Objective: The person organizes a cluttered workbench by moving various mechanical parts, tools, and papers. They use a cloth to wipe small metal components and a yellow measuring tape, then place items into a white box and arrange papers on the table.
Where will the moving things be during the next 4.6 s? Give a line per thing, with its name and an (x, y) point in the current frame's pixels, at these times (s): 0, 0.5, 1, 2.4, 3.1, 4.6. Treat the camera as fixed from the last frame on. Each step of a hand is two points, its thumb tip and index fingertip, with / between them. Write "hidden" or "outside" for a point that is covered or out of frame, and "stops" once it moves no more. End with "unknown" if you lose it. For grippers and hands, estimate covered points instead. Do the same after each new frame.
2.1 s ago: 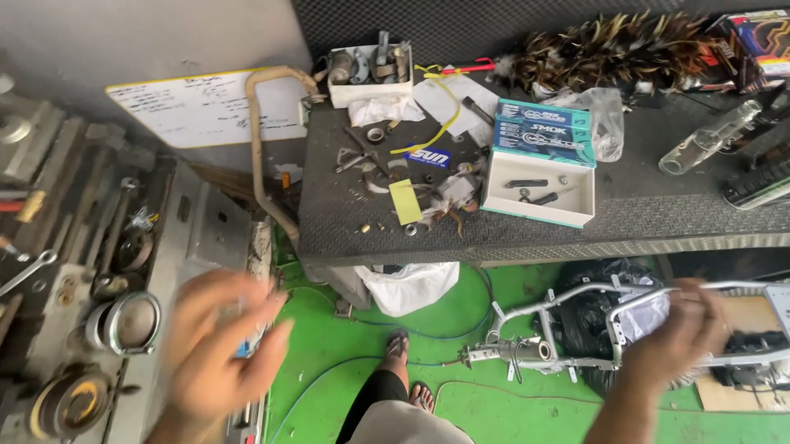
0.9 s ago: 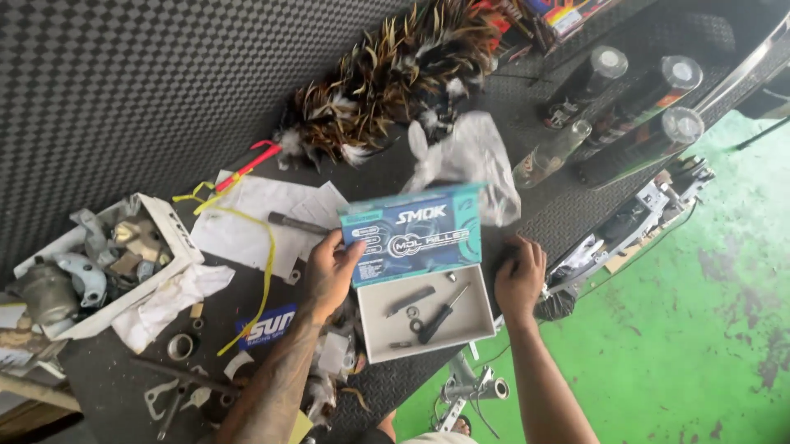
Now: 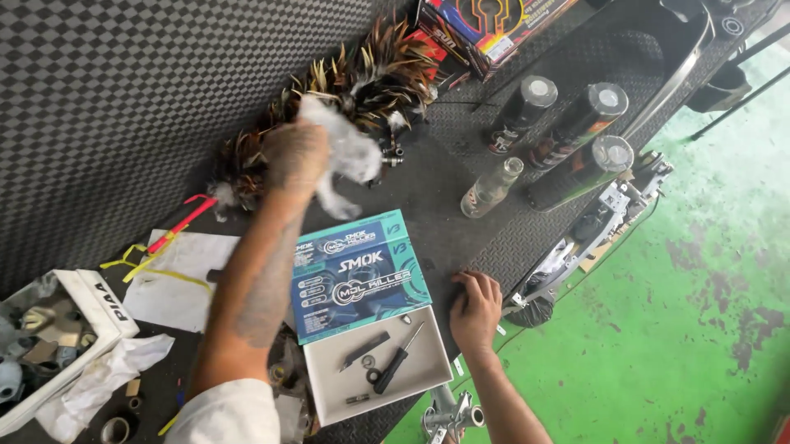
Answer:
clear plastic bag: (343, 150) (335, 172) (335, 172) (335, 172) (302, 126) (332, 191)
black handle-shaped tool: hidden hidden (337, 46) (230, 137) (283, 109) (353, 153)
left hand: (305, 147)/(305, 147) (414, 132)/(414, 124) (308, 13)/(309, 19) (266, 125)/(260, 111) (261, 128)/(286, 98) (340, 169)/(348, 148)

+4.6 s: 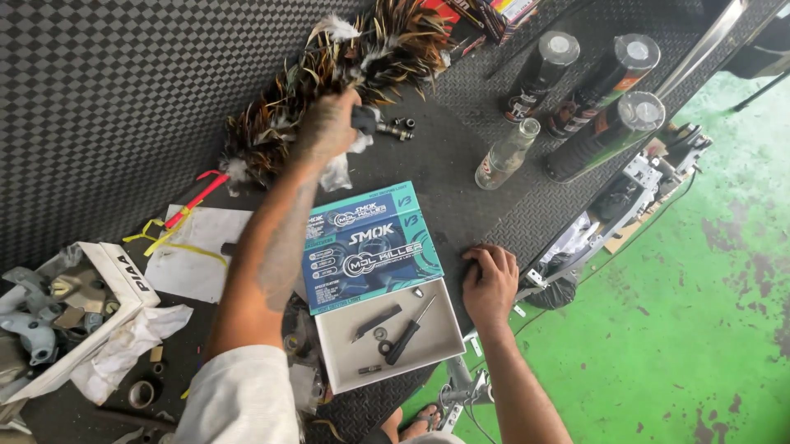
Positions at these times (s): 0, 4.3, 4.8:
black handle-shaped tool: (363, 120) outside outside
left hand: (350, 137)/(357, 114) outside unknown
right hand: (474, 266)/(467, 260) (184, 421)/(167, 407) (38, 376)/(8, 377)

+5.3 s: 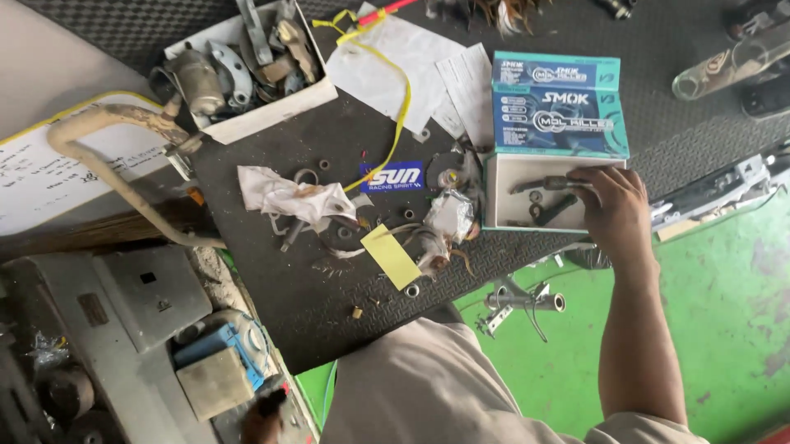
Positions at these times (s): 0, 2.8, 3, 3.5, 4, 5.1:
black handle-shaped tool: (270, 402) hidden hidden hidden (277, 398) outside
dark splined metal shaft: (553, 184) (632, 144) stops
small metal fitting: hidden (624, 174) (629, 177) (609, 147) (642, 145) (202, 108)
right hand: (577, 186)/(572, 173) (642, 162)/(611, 153) (653, 169)/(619, 155) (591, 163)/(600, 158) (641, 148)/(635, 139) (219, 114)/(188, 108)

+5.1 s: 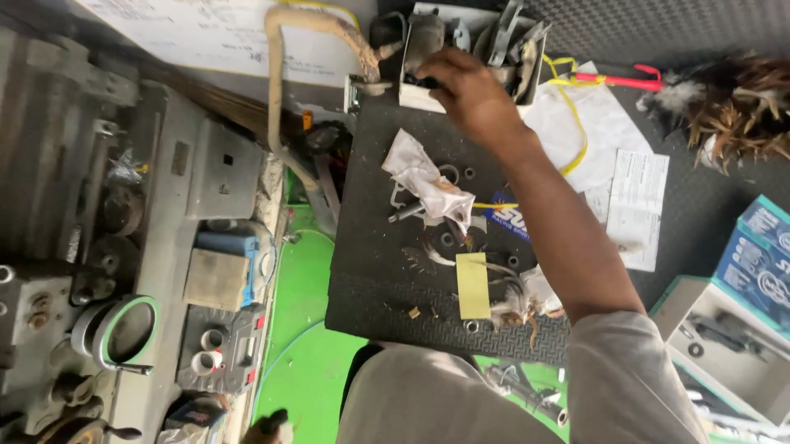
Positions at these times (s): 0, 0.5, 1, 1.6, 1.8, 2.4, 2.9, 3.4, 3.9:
black handle-shaped tool: (274, 422) (261, 356) (263, 347) (313, 254) (331, 256) (328, 263) stops
stained white cloth: (427, 181) (427, 181) (416, 170) (339, 266) (359, 270) (353, 252) (355, 250) (352, 247) (351, 255)
left hand: (278, 413)/(281, 410) (267, 366)/(268, 360) (266, 349)/(268, 358) (345, 271)/(351, 246) (379, 273)/(362, 246) (352, 263)/(332, 242) (350, 259)/(339, 252) (347, 258)/(333, 244) (349, 263)/(333, 248)
right hand: (433, 93)/(417, 75) (530, 200)/(542, 183) (433, 201)/(432, 184) (331, 317)/(327, 296) (349, 339)/(347, 307) (402, 325)/(412, 306) (535, 325)/(510, 325) (444, 336)/(447, 332) (746, 360)/(751, 360)

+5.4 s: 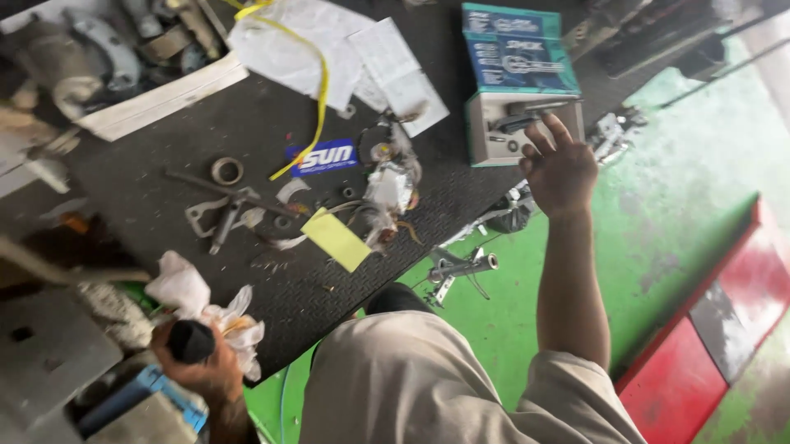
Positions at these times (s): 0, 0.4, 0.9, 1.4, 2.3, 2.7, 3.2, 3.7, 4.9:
black handle-shaped tool: (190, 342) (200, 338) (197, 338) (197, 339) (203, 333) (204, 329) (206, 327) (210, 327) (214, 321)
stained white cloth: (210, 308) (211, 303) (205, 307) (203, 307) (202, 299) (204, 295) stops
yellow paper slip: (334, 239) (334, 239) (334, 239) (334, 239) (329, 224) (330, 214) (327, 173) (333, 147) (333, 147)
left hand: (207, 318)/(176, 321) (212, 319)/(183, 319) (207, 320)/(188, 323) (205, 319)/(189, 320) (208, 313)/(190, 314) (209, 311)/(191, 312) (207, 310)/(196, 310) (209, 311)/(200, 310) (212, 312)/(206, 308)
right hand: (571, 143)/(548, 121) (325, 254)/(314, 250) (297, 229)/(292, 227) (310, 212)/(310, 205) (363, 229)/(364, 227) (365, 220)/(362, 208) (346, 184)/(343, 175) (355, 223)/(343, 214) (330, 197)/(326, 194)

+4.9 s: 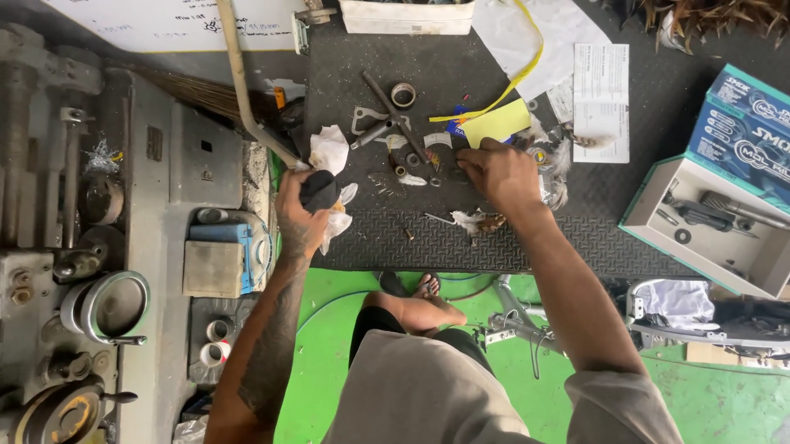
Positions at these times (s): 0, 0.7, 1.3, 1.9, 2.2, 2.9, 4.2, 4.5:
brown and white feather: (476, 222) (476, 222) (466, 220) (509, 219) (473, 235) stops
right hand: (464, 163)/(463, 159) (482, 223)/(475, 208) (485, 224)/(477, 218) (503, 217)/(502, 209) (531, 211)/(529, 203) (569, 261)/(561, 255) (492, 254)/(486, 246) (476, 241)/(480, 236)

